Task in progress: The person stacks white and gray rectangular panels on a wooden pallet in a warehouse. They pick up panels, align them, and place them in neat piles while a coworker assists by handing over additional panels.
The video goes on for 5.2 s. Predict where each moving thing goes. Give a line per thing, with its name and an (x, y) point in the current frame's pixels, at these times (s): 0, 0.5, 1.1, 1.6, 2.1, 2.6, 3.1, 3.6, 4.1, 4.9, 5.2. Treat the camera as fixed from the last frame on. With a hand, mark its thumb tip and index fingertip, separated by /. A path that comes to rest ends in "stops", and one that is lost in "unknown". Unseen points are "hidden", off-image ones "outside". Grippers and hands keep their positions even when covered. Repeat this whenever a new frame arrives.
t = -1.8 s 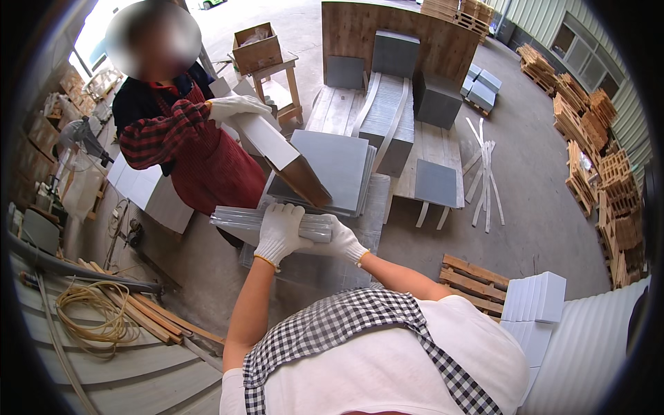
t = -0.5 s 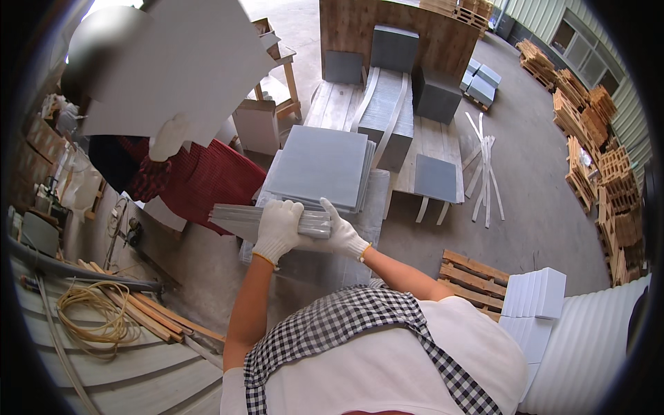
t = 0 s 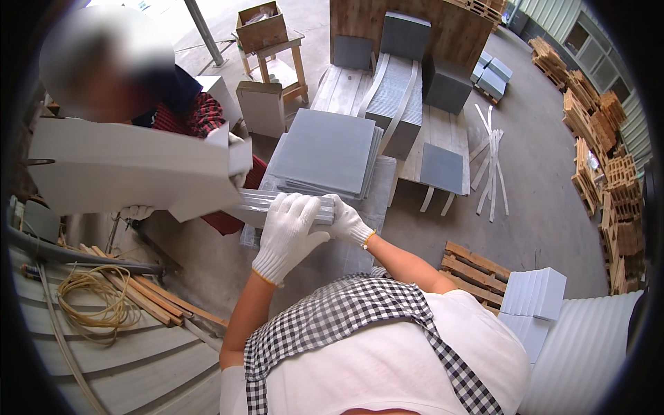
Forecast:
bundle of gray panels: (276, 210) (308, 211) hidden hidden hidden hidden hidden hidden hidden hidden hidden
white cardboard box: (140, 168) (140, 168) (250, 160) (257, 180) (277, 212) (282, 214) (281, 215) (283, 217) (290, 218) (282, 218) (281, 218)
left hand: (323, 235)/(320, 201) (135, 210)/(94, 193) (197, 157)/(181, 106) (207, 176)/(196, 159) (278, 210)/(267, 205) (280, 216)/(268, 212) (283, 214)/(269, 208) (280, 217)/(268, 207) (292, 198)/(286, 191) (249, 189)/(232, 174) (228, 191)/(193, 203)
right hand: (313, 230)/(321, 202) (316, 229)/(323, 201) (319, 224)/(321, 204) (323, 227)/(323, 210) (336, 243)/(339, 225) (336, 203)/(327, 197) (321, 203)/(321, 186) (335, 212)/(323, 202) (328, 201)/(332, 180) (314, 228)/(316, 194) (313, 229)/(314, 195)

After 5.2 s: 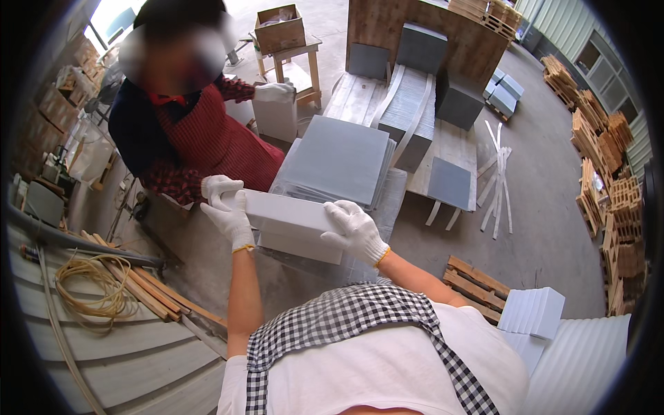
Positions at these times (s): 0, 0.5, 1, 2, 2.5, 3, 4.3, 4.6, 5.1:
left hand: (241, 192)/(204, 200) (226, 192)/(226, 189) (230, 191)/(234, 184) (230, 189)/(234, 182) (230, 188)/(233, 182) (227, 189)/(231, 183) (222, 187)/(232, 182) (214, 190)/(230, 187) (232, 198)/(226, 192)
right hand: (325, 237)/(329, 204) (322, 233)/(326, 201) (324, 237)/(336, 195) (327, 239)/(341, 205) (330, 239)/(344, 206) (348, 259)/(352, 247) (331, 239)/(345, 208) (333, 235)/(346, 210) (335, 234)/(346, 207)

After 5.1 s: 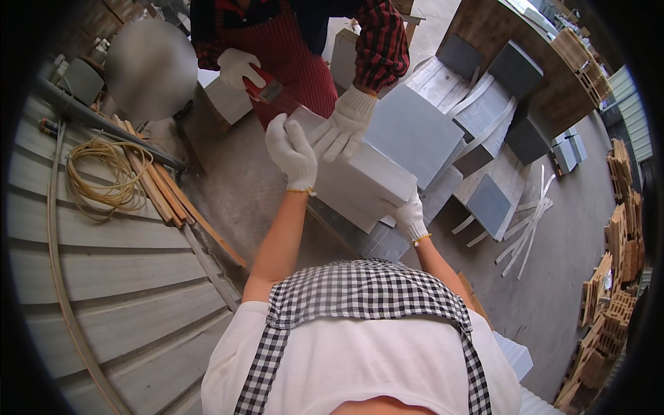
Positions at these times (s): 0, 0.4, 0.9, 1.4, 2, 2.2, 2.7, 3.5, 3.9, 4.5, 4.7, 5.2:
bundle of gray panels: hidden hidden hidden hidden hidden hidden hidden hidden hidden (345, 166) (341, 174) (337, 179)
white cardboard box: (351, 174) (341, 170) (341, 166) (345, 177) (343, 181) (339, 177) (324, 186) (310, 228) (324, 212) (344, 177) (338, 184) (337, 188)
left hand: (300, 122)/(293, 114) (410, 179)/(397, 168) (413, 174)/(396, 172) (403, 176)/(392, 173) (393, 182)/(384, 175) (394, 181)/(380, 176) (367, 197)/(311, 195) (301, 272)/(301, 267) (301, 250)/(323, 244) (319, 194)/(342, 193) (336, 194)/(342, 194) (338, 197)/(339, 196)
right hand: (381, 201)/(401, 180) (382, 200)/(402, 179) (383, 196)/(396, 177) (386, 218)/(388, 203) (374, 202)/(354, 216) (371, 203)/(357, 211) (369, 205)/(354, 207) (365, 214)/(364, 217) (376, 214)/(379, 203) (396, 202)/(406, 182) (396, 213)/(400, 184) (391, 202)/(385, 188)

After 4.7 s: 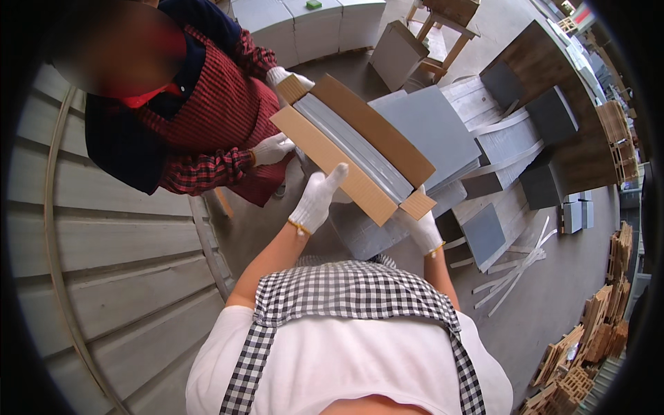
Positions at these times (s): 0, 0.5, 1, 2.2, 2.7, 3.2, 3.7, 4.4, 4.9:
white cardboard box: (348, 158) (345, 161) (330, 167) (365, 167) (346, 161) (339, 161) (341, 161) (346, 166) (354, 158)
left hand: (342, 164)/(349, 169) (343, 169)/(345, 169) (339, 166)/(339, 167) (391, 161)/(392, 155) (394, 152)/(388, 152) (380, 145)/(381, 140) (300, 116)/(293, 117) (310, 99)/(317, 98) (317, 96)/(324, 95)
right hand: (397, 204)/(409, 177) (395, 192)/(393, 178) (376, 214)/(375, 186) (383, 187)/(397, 176) (372, 188)/(396, 161) (372, 191)/(387, 170) (372, 190)/(387, 171) (374, 193)/(389, 171) (383, 205)/(420, 183)

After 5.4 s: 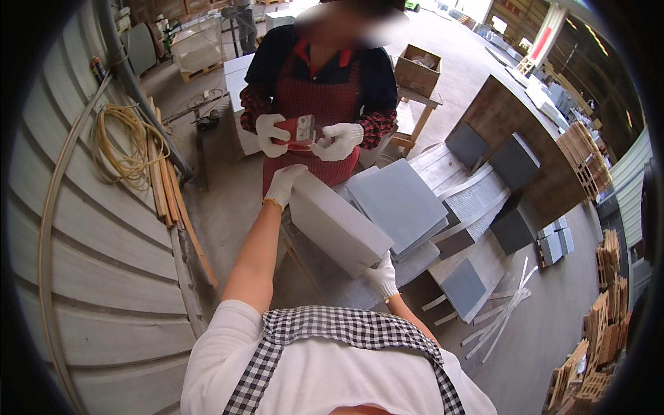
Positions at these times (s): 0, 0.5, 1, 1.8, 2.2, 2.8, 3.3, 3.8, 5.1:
left hand: (299, 167)/(304, 167) (297, 167)/(302, 167) (300, 167)/(305, 167) (300, 166)/(304, 166) (300, 166)/(305, 166) (300, 166)/(305, 165) (299, 166)/(304, 165) (296, 166)/(303, 166) (374, 227)/(368, 222)
right hand: (358, 264)/(376, 249) (369, 288)/(377, 279) (375, 302)/(380, 302) (377, 312)/(380, 310) (378, 313)/(381, 310) (377, 316)/(380, 315) (377, 315)/(379, 314) (398, 256)/(394, 253) (360, 259)/(380, 228)

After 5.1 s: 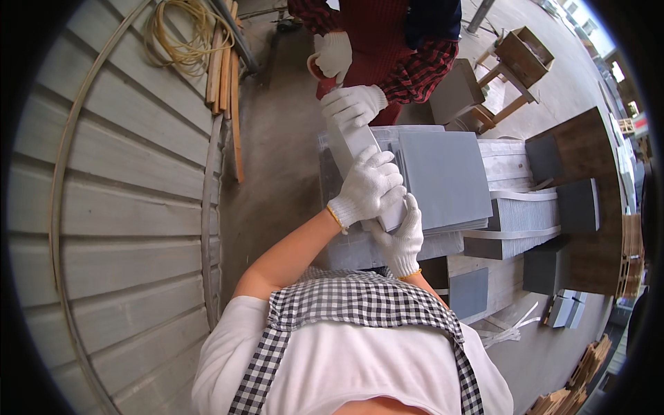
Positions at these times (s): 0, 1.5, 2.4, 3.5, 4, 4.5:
white cardboard box: (358, 166) (341, 166) (344, 186) (314, 256) (325, 346) (325, 386)
left hand: (401, 191)/(399, 183) (380, 194)/(337, 196) (312, 212)/(316, 210) (313, 313)/(322, 309) (334, 386)/(332, 376) (337, 413)/(345, 403)
right hand: (371, 219)/(410, 195) (370, 186)/(373, 187) (372, 174)/(391, 163) (264, 193)/(268, 168) (288, 329)/(281, 302) (333, 365)/(333, 346)

